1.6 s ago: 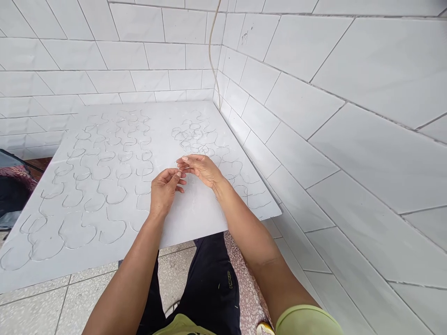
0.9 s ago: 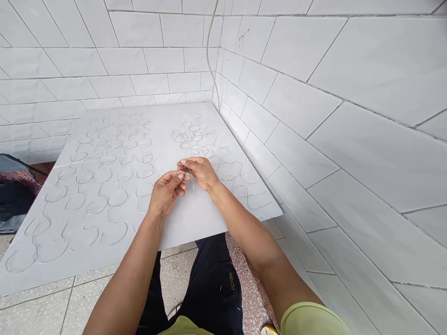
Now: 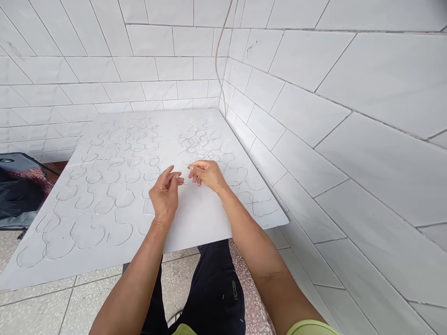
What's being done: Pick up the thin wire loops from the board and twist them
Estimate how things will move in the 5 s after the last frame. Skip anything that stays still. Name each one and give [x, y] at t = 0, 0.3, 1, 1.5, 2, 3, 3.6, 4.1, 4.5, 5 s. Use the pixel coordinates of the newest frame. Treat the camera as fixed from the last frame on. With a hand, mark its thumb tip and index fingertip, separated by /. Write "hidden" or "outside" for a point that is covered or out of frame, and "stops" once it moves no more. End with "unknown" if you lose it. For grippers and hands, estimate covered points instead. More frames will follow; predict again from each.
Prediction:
thin curved wire loop: [184, 174] [181, 169] [178, 170] [177, 172] [176, 172] [171, 176] [177, 173] [181, 176] [181, 175] [184, 168]
left hand: [179, 176]/[174, 168] [176, 172]/[168, 164] [175, 174]/[177, 178] [173, 174]/[176, 178] [174, 174]/[175, 176] [166, 171]/[173, 178] [176, 173]/[179, 176] [178, 174]/[181, 175] [177, 172]/[180, 175] [190, 205]/[186, 189]
right hand: [189, 167]/[187, 172] [189, 167]/[187, 173] [184, 169]/[192, 179] [184, 169]/[190, 179] [184, 169]/[182, 173] [180, 178]/[172, 180] [183, 171]/[178, 172] [186, 165]/[180, 168] [184, 166]/[183, 171] [193, 160]/[191, 165]

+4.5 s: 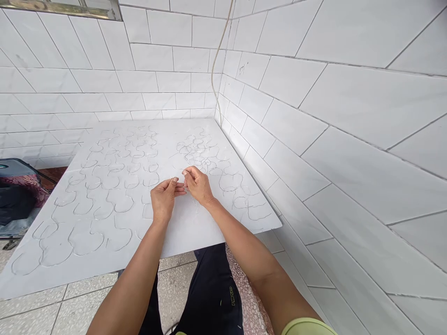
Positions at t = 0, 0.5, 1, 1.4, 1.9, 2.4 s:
thin curved wire loop: [181, 181] [184, 174] [168, 145] [163, 135] [165, 134] [162, 130]
left hand: [178, 177]/[180, 180] [190, 208]/[187, 193] [191, 236]/[196, 221] [194, 237]/[198, 228] unknown
right hand: [184, 172]/[183, 176] [193, 166]/[190, 171] [179, 144]/[178, 147] [171, 131]/[171, 133] [169, 130]/[170, 132] [179, 130]/[179, 133]

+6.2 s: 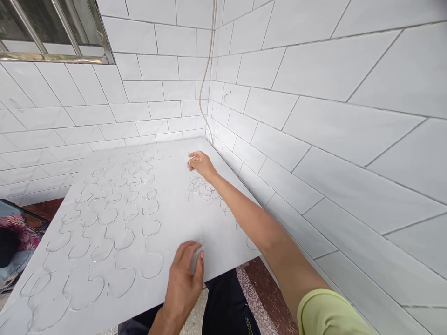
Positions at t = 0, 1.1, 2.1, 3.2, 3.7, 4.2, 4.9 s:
thin curved wire loop: [184, 162] [180, 189] [196, 198] [194, 200] [193, 197] [189, 202] [185, 199]
left hand: [200, 255]/[203, 246] [182, 191]/[184, 194] [197, 199]/[197, 202] [193, 196]/[194, 198] [188, 196]/[190, 198] [183, 197]/[185, 199] [180, 194]/[182, 198]
right hand: [190, 163]/[190, 157] [200, 178]/[193, 185] [195, 186]/[193, 189] [194, 187]/[192, 189] [198, 189]/[198, 191] [193, 193]/[194, 196] [192, 197]/[189, 200]

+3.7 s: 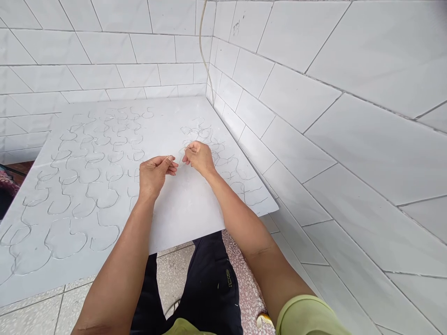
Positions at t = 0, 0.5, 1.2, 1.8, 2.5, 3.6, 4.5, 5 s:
thin curved wire loop: [180, 160] [175, 164] [171, 161] [170, 169] [171, 170] [170, 172] [179, 177] [176, 175]
left hand: [173, 157]/[176, 160] [167, 158]/[170, 161] [164, 155]/[167, 161] [169, 162]/[169, 162] [168, 160]/[168, 162] [167, 158]/[168, 158] [175, 161]/[176, 164] [173, 161]/[174, 163]
right hand: [187, 151]/[186, 153] [179, 155]/[181, 159] [178, 159]/[175, 163] [175, 173]/[171, 177] [175, 166]/[174, 173] [169, 166]/[175, 175] [175, 155]/[174, 159] [175, 151]/[173, 158]

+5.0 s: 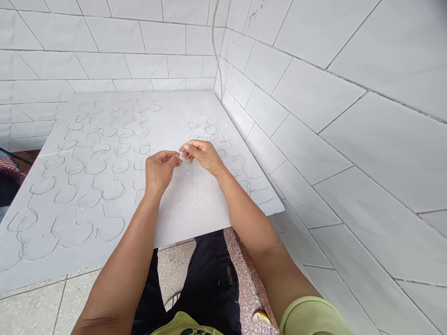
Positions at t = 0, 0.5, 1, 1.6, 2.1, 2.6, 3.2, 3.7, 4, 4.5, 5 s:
thin curved wire loop: [183, 169] [189, 174] [188, 175] [187, 171] [188, 170] [188, 171] [187, 172] [189, 169] [193, 166] [190, 141] [188, 157]
left hand: [181, 155]/[181, 157] [193, 162]/[191, 169] [190, 161]/[189, 165] [187, 158]/[186, 163] [184, 158]/[185, 163] [186, 157]/[186, 162] [180, 157]/[183, 160] [182, 153]/[184, 159] [180, 148]/[182, 156] [186, 157]/[188, 161] [186, 158]/[188, 163]
right hand: [184, 145]/[181, 153] [192, 142]/[189, 151] [193, 140]/[187, 146] [184, 146]/[186, 150] [187, 143]/[184, 144] [187, 144]/[186, 149] [193, 139]/[184, 138] [188, 142]/[186, 148] [192, 138]/[190, 144] [205, 125]/[199, 133] [186, 139]/[186, 149]

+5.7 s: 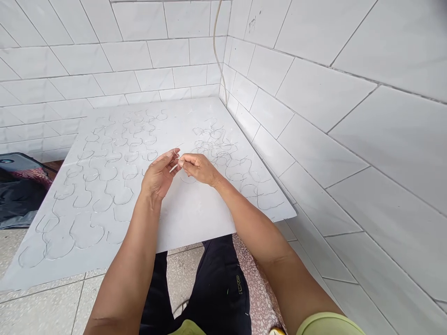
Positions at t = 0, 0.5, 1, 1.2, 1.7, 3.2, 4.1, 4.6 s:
thin curved wire loop: [187, 169] [194, 172] [192, 174] [190, 173] [181, 168] [175, 166] stops
left hand: [173, 154]/[179, 152] [176, 156]/[180, 159] [178, 157]/[182, 159] [179, 158]/[182, 158] [171, 155]/[172, 153] [170, 160]/[170, 162] [170, 160]/[171, 162] [168, 155]/[172, 159]

